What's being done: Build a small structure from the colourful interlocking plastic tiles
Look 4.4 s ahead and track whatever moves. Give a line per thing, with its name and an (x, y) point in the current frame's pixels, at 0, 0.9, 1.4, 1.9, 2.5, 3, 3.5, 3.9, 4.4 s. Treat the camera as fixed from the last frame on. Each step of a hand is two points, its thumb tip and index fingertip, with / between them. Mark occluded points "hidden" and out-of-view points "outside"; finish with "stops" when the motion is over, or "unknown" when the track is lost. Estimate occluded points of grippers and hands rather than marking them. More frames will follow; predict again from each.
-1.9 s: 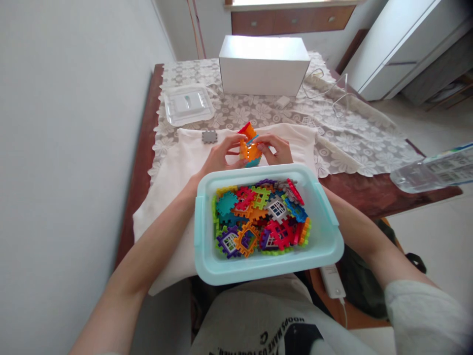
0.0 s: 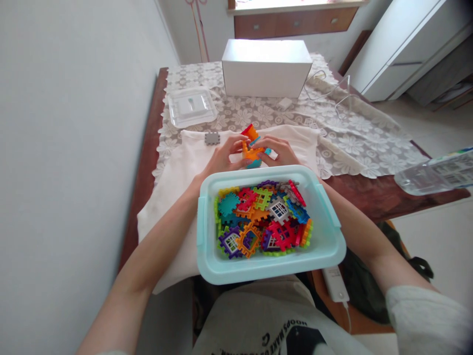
grey square tile: (212, 139) (212, 139) (212, 139) (212, 139) (212, 139) (212, 139) (212, 139) (213, 139) (223, 141)
left hand: (253, 168)/(249, 141) (252, 160)/(248, 141) (251, 158)/(247, 142) (254, 167)/(249, 136) (252, 166)/(250, 135) (252, 165)/(252, 134) (243, 153)/(245, 134) (226, 151)/(220, 133) (228, 145)/(224, 135)
right hand: (258, 153)/(252, 152) (253, 156)/(253, 150) (253, 161)/(253, 148) (251, 161)/(255, 147) (253, 164)/(252, 154) (263, 143)/(262, 127) (266, 143)/(265, 137) (265, 150)/(261, 138) (263, 149)/(262, 142)

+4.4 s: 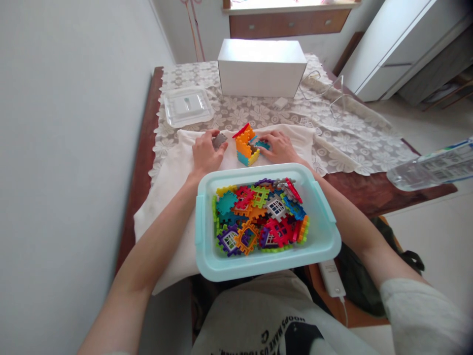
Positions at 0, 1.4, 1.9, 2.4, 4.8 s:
teal square tile: (263, 145) (268, 143) (260, 147) (253, 150) (250, 150)
grey square tile: (219, 141) (231, 137) hidden hidden (232, 151)
left hand: (224, 145)/(220, 134) (235, 145)/(237, 130) (245, 161)/(242, 143) (245, 161)/(243, 142) (249, 161)/(244, 144)

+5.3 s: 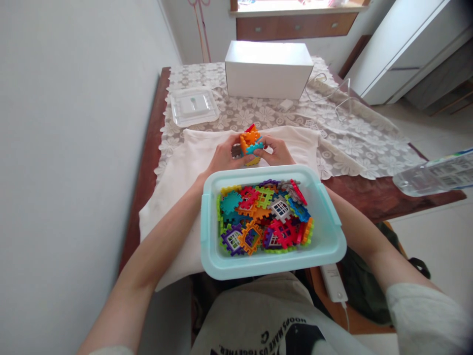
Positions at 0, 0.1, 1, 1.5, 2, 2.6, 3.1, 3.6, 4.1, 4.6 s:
teal square tile: (254, 148) (254, 148) (256, 151) (255, 150) (251, 152) (247, 150) (246, 148) (241, 147) stops
grey square tile: (236, 150) (237, 150) (243, 129) (279, 126) (267, 140) (259, 143) (259, 146) (254, 147) (253, 145) (253, 149)
left hand: (258, 158)/(250, 138) (259, 157)/(251, 140) (239, 129)/(225, 131) (262, 160)/(241, 124) (257, 162)/(244, 135) (253, 162)/(240, 138) (252, 158)/(242, 127) (257, 164)/(242, 128) (251, 156)/(238, 123) (254, 160)/(249, 133)

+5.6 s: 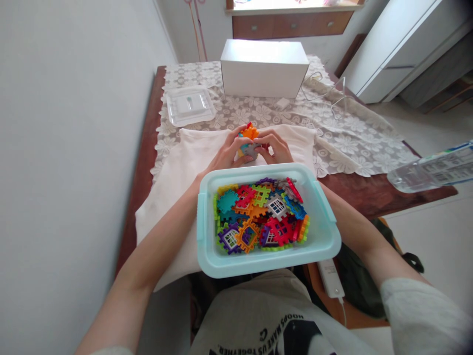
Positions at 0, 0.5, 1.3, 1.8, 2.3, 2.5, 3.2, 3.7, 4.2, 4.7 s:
left hand: (253, 160)/(252, 144) (253, 158)/(250, 147) (251, 157)/(250, 147) (251, 160)/(251, 144) (251, 161)/(249, 135) (252, 159)/(244, 129) (253, 161)/(245, 130) (252, 159)/(245, 130) (252, 159)/(243, 127) (255, 157)/(248, 133)

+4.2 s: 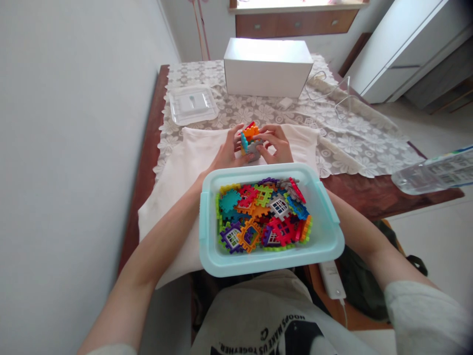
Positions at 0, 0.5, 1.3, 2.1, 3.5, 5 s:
left hand: (255, 158)/(246, 126) (258, 156)/(251, 132) (257, 159)/(251, 136) (255, 158)/(247, 136) (253, 157)/(246, 136) (255, 164)/(251, 143)
right hand: (254, 148)/(250, 140) (259, 144)/(251, 138) (256, 147)/(250, 128) (254, 159)/(249, 138) (256, 152)/(253, 134) (253, 159)/(248, 143)

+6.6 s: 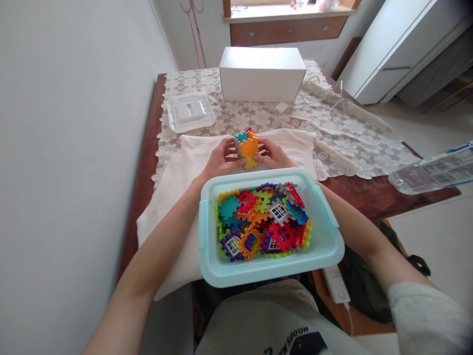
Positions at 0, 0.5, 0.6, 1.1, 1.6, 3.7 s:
grey square tile: (238, 148) (240, 144) (239, 144) (238, 144) (240, 145) (237, 137)
left hand: (249, 166)/(241, 142) (247, 162)/(239, 139) (247, 163)/(239, 140) (249, 165)/(241, 140) (252, 168)/(242, 142) (219, 134)/(230, 132)

